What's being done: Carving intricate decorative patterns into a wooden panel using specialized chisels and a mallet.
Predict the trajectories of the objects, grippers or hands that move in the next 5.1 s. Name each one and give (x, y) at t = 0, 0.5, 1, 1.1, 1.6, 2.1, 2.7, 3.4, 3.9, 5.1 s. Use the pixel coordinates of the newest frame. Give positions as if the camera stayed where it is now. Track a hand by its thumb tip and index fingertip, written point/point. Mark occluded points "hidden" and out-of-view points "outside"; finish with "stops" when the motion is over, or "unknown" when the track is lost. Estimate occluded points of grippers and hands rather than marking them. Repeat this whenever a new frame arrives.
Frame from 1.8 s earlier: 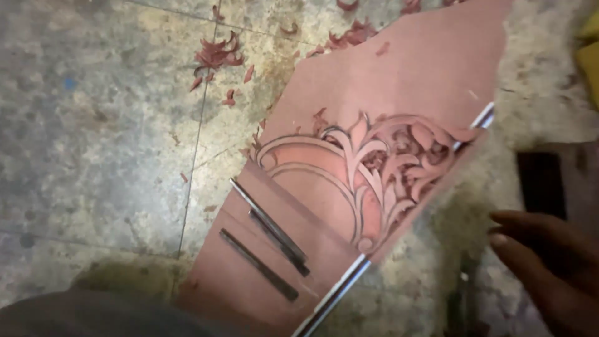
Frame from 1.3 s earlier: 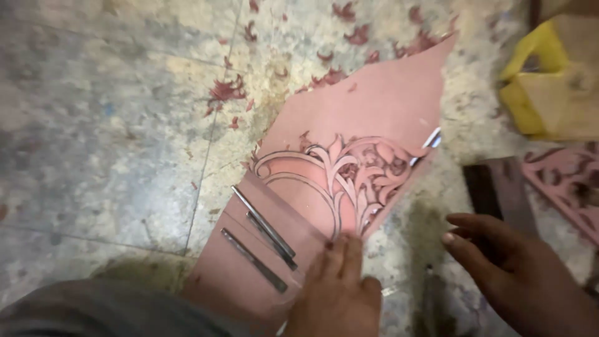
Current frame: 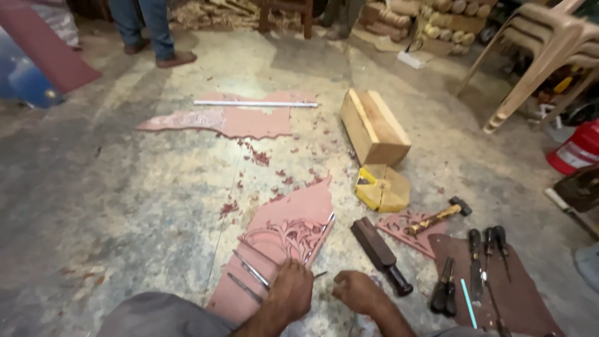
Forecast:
thin flat steel chisel: (316, 276) (317, 268) hidden hidden hidden (261, 240) (261, 258) (282, 259) (299, 261) (330, 256)
left hand: (304, 289)/(303, 282) (307, 273)/(304, 267) (270, 270)/(263, 267) (253, 263)/(242, 264) (254, 248)/(242, 253) (249, 238)/(240, 239) (265, 189)/(259, 188) (261, 264)/(260, 269) (290, 273)/(291, 269) (302, 280)/(299, 265)
right hand: (335, 293)/(338, 282) (336, 286)/(336, 278) (334, 282)/(336, 276) (334, 301)/(336, 295) (331, 268)/(335, 259) (316, 254)/(323, 235) (298, 256)/(304, 243) (340, 257)/(340, 251) (311, 277)/(312, 279) (342, 280)/(344, 283)

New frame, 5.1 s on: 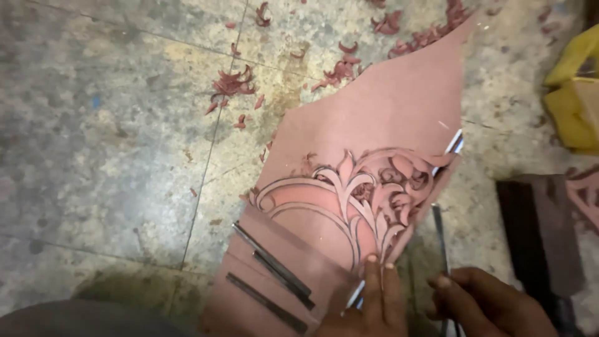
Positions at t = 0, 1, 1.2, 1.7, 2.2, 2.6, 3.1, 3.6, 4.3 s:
thin flat steel chisel: (443, 257) (513, 309) (549, 310) hidden outside outside outside stops
left hand: (378, 292)/(379, 265) outside/(442, 330) outside outside outside outside outside (408, 228)/(400, 212) outside/(414, 332)
right hand: (442, 290)/(441, 290) (483, 273)/(473, 274) (511, 266)/(496, 264) outside outside outside outside outside (504, 328)/(511, 323)

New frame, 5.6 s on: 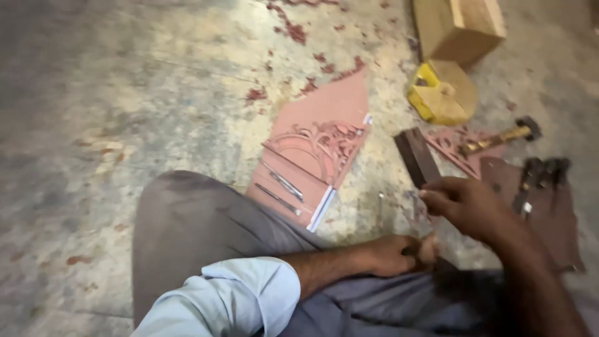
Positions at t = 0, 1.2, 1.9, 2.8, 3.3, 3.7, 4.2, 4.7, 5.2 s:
black-handled gouge with brass ferrule: (495, 202) (495, 202) (495, 202) (495, 202) (495, 202) (495, 202) (514, 193) (379, 167) (323, 170)
left hand: (427, 254)/(427, 254) (322, 130)/(327, 126) (302, 121)/(290, 95) unknown
right hand: (425, 195)/(426, 196) (368, 194)/(371, 191) (380, 198)/(383, 192) (517, 220)/(520, 222) (514, 214)/(531, 215) (481, 202)/(493, 206) (515, 187)/(513, 190) (385, 169)/(372, 163) (320, 188)/(312, 179)

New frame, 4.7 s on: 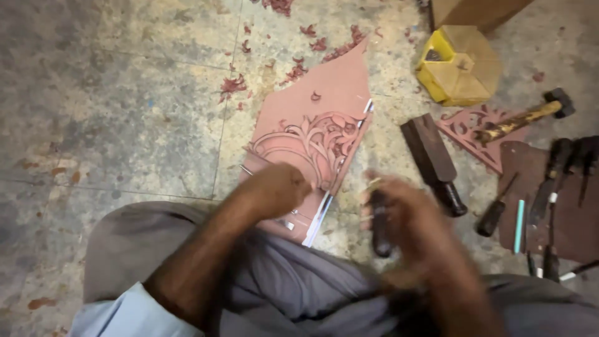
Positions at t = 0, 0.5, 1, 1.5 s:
black-handled gouge with brass ferrule: (378, 206) (314, 189) (346, 179) (368, 173)
left hand: (309, 181)/(299, 184) (308, 163)/(302, 178) (292, 130)/(288, 140) (297, 150)/(289, 127)
right hand: (387, 188)/(372, 177) (312, 204)/(303, 190) (343, 195)/(336, 193) (367, 186)/(367, 173)

